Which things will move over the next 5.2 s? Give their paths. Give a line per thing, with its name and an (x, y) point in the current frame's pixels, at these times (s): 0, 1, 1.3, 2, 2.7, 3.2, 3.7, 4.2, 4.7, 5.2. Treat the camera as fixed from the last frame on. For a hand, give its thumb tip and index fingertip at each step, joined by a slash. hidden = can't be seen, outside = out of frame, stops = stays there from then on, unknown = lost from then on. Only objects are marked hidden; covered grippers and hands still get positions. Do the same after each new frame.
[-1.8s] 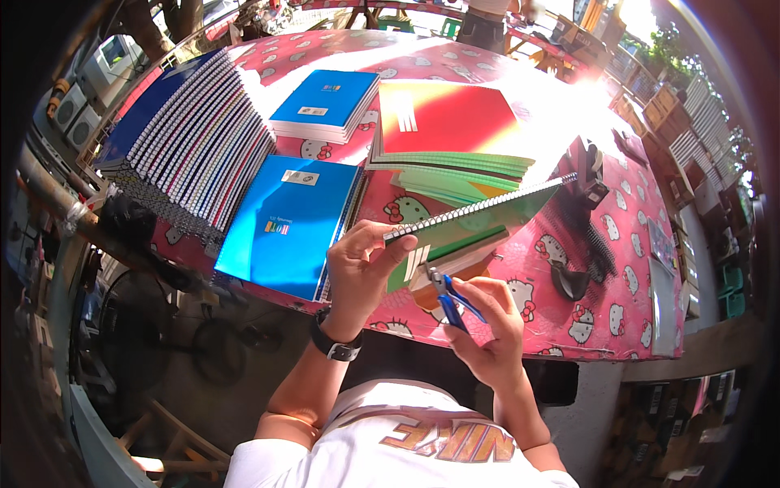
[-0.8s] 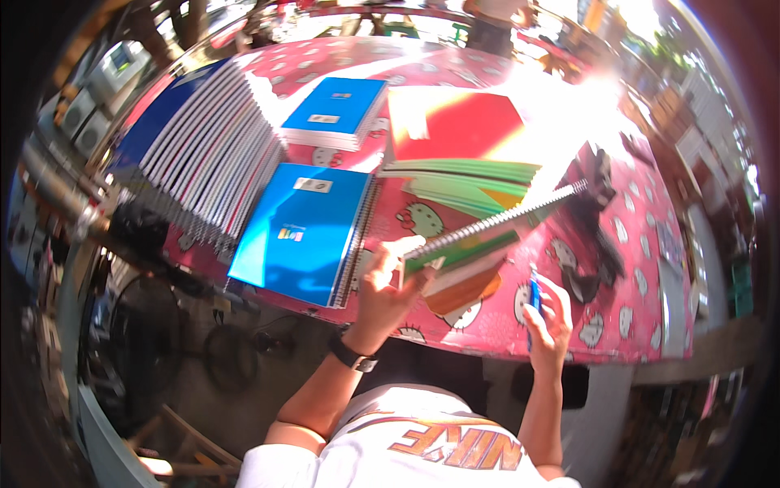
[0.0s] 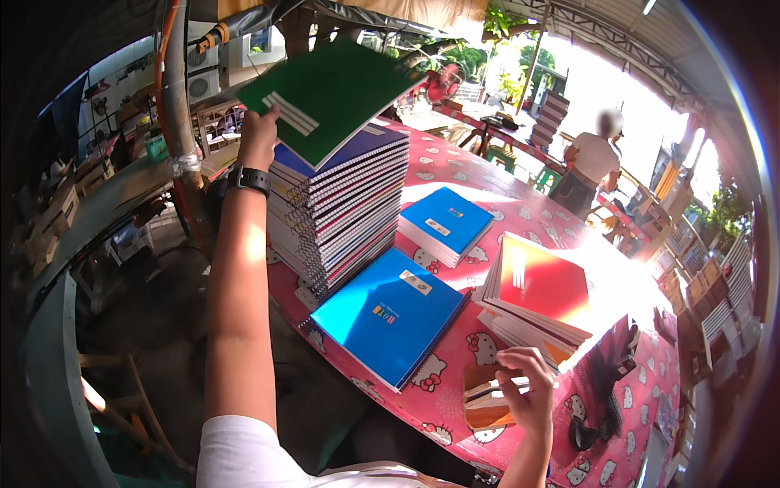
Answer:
green spiral notebook: (331, 98) (329, 136) (343, 135) stops
blue-handled pliers: hidden (541, 459) (543, 454) (569, 459) (574, 459) (558, 450) stops
red notebook: (544, 278) (544, 278) (544, 278) (544, 278) (544, 288) (541, 284) (543, 284) (541, 280) (541, 274) (570, 273)
left hand: (280, 105)/(278, 103) (360, 148)/(352, 141) (378, 163)/(378, 150) (539, 319)/(551, 310) (544, 315)/(552, 307) (546, 317)/(549, 307) (549, 317)/(552, 307) (552, 305)/(548, 302) (553, 297)/(544, 296) (523, 271)/(502, 243)
right hand: (502, 375)/(506, 359) (529, 439)/(532, 432) (535, 439)/(539, 433) (546, 432)/(546, 426) (547, 428)/(548, 423) (578, 339)/(587, 328) (593, 312)/(596, 310) (587, 302)/(589, 299) (596, 311)/(605, 308) (606, 309)/(609, 290)

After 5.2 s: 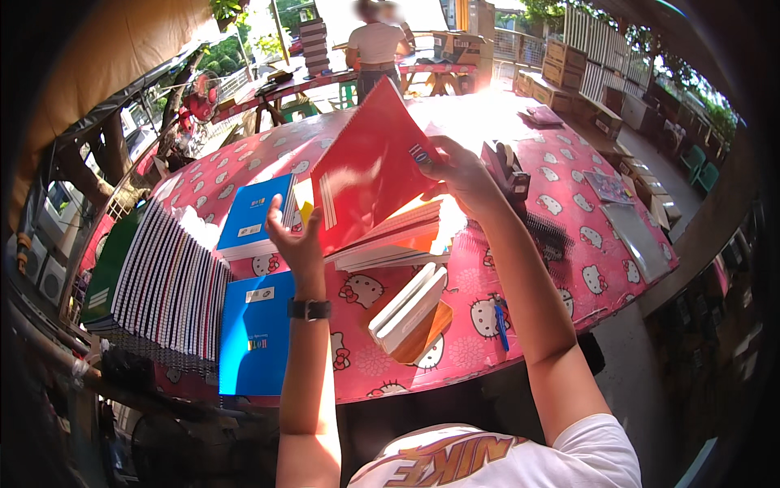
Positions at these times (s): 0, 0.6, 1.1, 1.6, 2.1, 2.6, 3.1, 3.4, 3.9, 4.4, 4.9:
red notebook: (370, 165) (359, 228) (374, 246) (386, 247) (398, 255) (381, 254) (389, 277) (379, 307) (372, 320) (380, 316) (384, 298)
wooden slotted binding stand: (411, 314) (411, 314) (411, 314) (411, 314) (411, 314) (411, 314) (411, 342) (397, 341) (403, 340) (373, 328) (373, 328)
left hand: (320, 208)/(285, 202) (271, 270)/(231, 238) (333, 279)/(262, 237) (365, 276)/(294, 225) (373, 281)/(305, 232) (369, 288)/(304, 238) (312, 275)/(291, 250) (315, 262)/(300, 233) (283, 265)/(300, 256) (287, 266)/(287, 252) (478, 343)/(464, 324)
right hand: (423, 167)/(414, 147) (465, 243)/(455, 225) (451, 245)/(445, 235) (452, 248)/(447, 238) (453, 251)/(449, 239) (449, 252)/(446, 240) (457, 326)/(455, 315) (440, 373)/(439, 360) (511, 241)/(507, 238) (515, 219)/(521, 217) (579, 222)/(578, 193)

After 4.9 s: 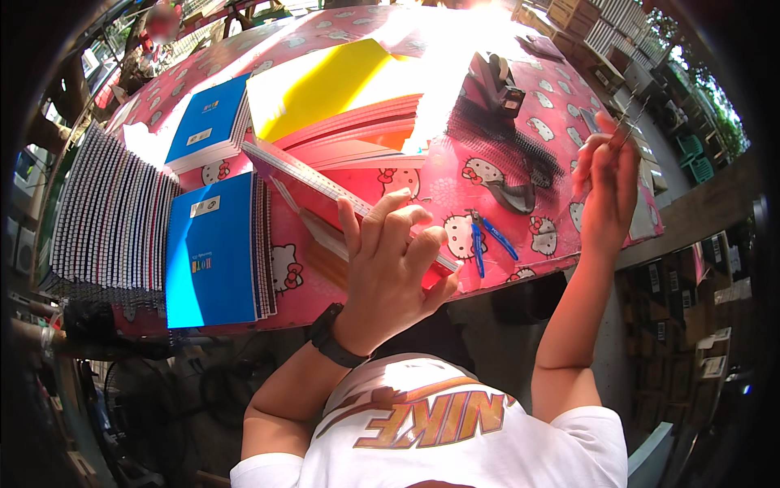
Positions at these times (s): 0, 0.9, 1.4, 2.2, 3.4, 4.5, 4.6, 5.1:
black spiral binding coil: (622, 132) (498, 268) (503, 265) (475, 295) (524, 279) (514, 249) (517, 249) (526, 249)
black curved rubber pad: (512, 196) (512, 196) (512, 196) (512, 196) (519, 198) (496, 213) (475, 208) (473, 204)
left hand: (454, 266)/(439, 241) (435, 262)/(443, 256) (437, 266)/(437, 265) (431, 283)/(444, 270) (475, 254)/(477, 238) (451, 235)/(428, 219) (445, 236)/(423, 220) (442, 235)/(420, 221)
right hand: (592, 145)/(593, 115) (480, 278)/(479, 255) (483, 273)/(479, 257) (469, 280)/(459, 231) (509, 202)/(520, 186) (540, 201)/(473, 203) (506, 201)/(461, 207) (516, 196)/(462, 199)

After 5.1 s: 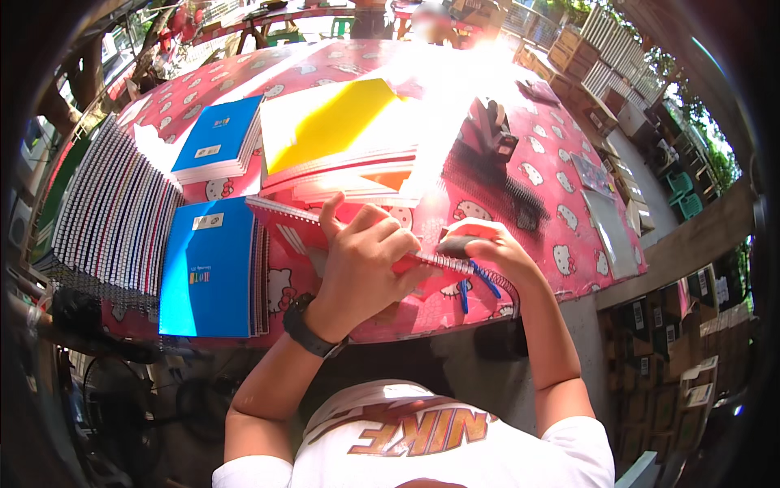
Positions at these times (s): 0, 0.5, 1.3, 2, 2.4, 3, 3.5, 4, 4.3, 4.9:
red notebook: (347, 242) (374, 251) (375, 251) (366, 251) (366, 253) (370, 241) (373, 241) (379, 243) (381, 245) (391, 227)
black spiral binding coil: (507, 288) (500, 283) (492, 281) (462, 273) (440, 267) (401, 238) (390, 233) (395, 234) (396, 235) (392, 210)
black curved rubber pad: (461, 246) (451, 235) (446, 215) (388, 211) (351, 218) (307, 206) (271, 199) (254, 200) (251, 210) (483, 250)
left hand: (431, 273)/(411, 259) (410, 261)/(384, 244) (398, 259)/(371, 240) (392, 260)/(361, 182) (377, 250)/(321, 154) (308, 218)/(276, 182) (293, 210)/(276, 183) (293, 211)/(279, 184) (295, 210)/(282, 182) (352, 270)/(329, 255)
right hand: (500, 240)/(451, 240) (474, 229)/(437, 228) (450, 223)/(418, 221) (403, 220)/(390, 217) (386, 218)/(378, 210) (383, 188)/(360, 191) (370, 174)/(343, 183) (329, 173)/(319, 186) (330, 178)/(313, 183) (488, 254)/(509, 234)

